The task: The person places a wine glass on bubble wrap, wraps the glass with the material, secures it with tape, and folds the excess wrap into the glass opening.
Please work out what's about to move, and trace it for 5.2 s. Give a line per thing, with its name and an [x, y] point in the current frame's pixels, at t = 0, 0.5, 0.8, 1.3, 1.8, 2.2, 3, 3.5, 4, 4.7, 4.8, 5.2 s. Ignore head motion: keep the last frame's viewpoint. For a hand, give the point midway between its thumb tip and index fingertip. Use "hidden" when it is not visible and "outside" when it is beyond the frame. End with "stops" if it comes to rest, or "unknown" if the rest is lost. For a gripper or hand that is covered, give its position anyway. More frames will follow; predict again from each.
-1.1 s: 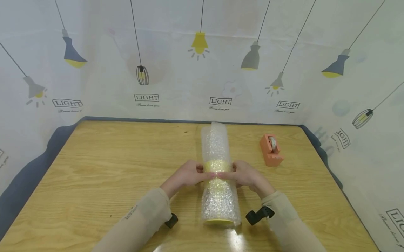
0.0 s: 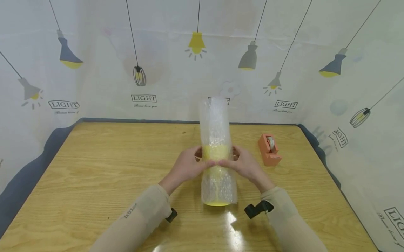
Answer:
yellow glass in bubble wrap: [218, 166] [217, 156] [217, 152] [217, 148] [217, 145] [216, 146] [215, 147] [214, 148] [214, 149] stops
left hand: [213, 154] [213, 147] [213, 145] [211, 143] [210, 145] [210, 146] [212, 139] [210, 139] [210, 138] [205, 136] [205, 137] [209, 139]
right hand: [221, 151] [222, 144] [222, 142] [222, 142] [221, 144] [220, 146] [224, 141] [224, 133] [221, 132] stops

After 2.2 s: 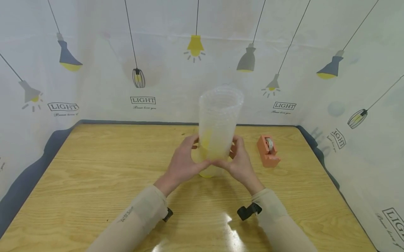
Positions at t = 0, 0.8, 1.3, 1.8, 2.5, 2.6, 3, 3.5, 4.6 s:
left hand: [209, 147] [211, 140] [209, 140] [209, 139] [204, 138] [204, 138] [208, 141] [212, 139] [211, 138]
right hand: [219, 147] [223, 143] [223, 134] [220, 133] [219, 133] [219, 134] [218, 134] [218, 134] [219, 138]

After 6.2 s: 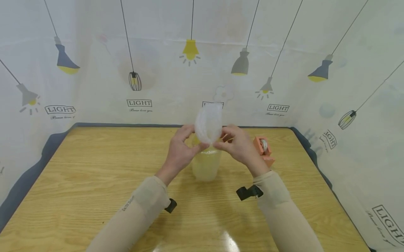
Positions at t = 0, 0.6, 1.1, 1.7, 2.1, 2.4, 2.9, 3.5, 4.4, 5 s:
left hand: [207, 136] [203, 139] [202, 136] [205, 133] [205, 136] [205, 138] [203, 140] [202, 143] [204, 149] [204, 150]

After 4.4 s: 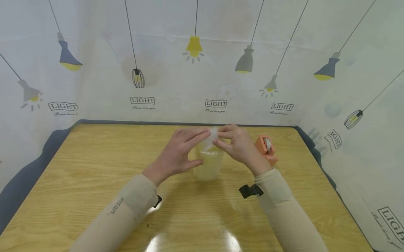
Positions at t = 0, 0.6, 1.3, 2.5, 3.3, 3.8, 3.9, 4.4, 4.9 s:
right hand: [213, 136] [215, 138] [215, 141] [211, 150] [208, 154] [208, 153] [207, 152] stops

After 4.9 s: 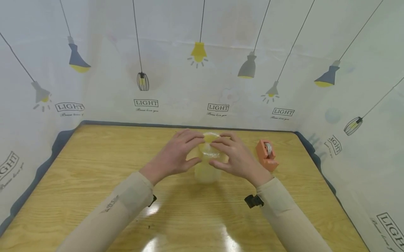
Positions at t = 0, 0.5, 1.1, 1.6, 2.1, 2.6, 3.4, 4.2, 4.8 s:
left hand: [204, 149] [189, 144] [165, 144] [160, 155] [154, 162] [148, 161] stops
right hand: [210, 152] [214, 148] [234, 143] [234, 154] [235, 160] [235, 160] unknown

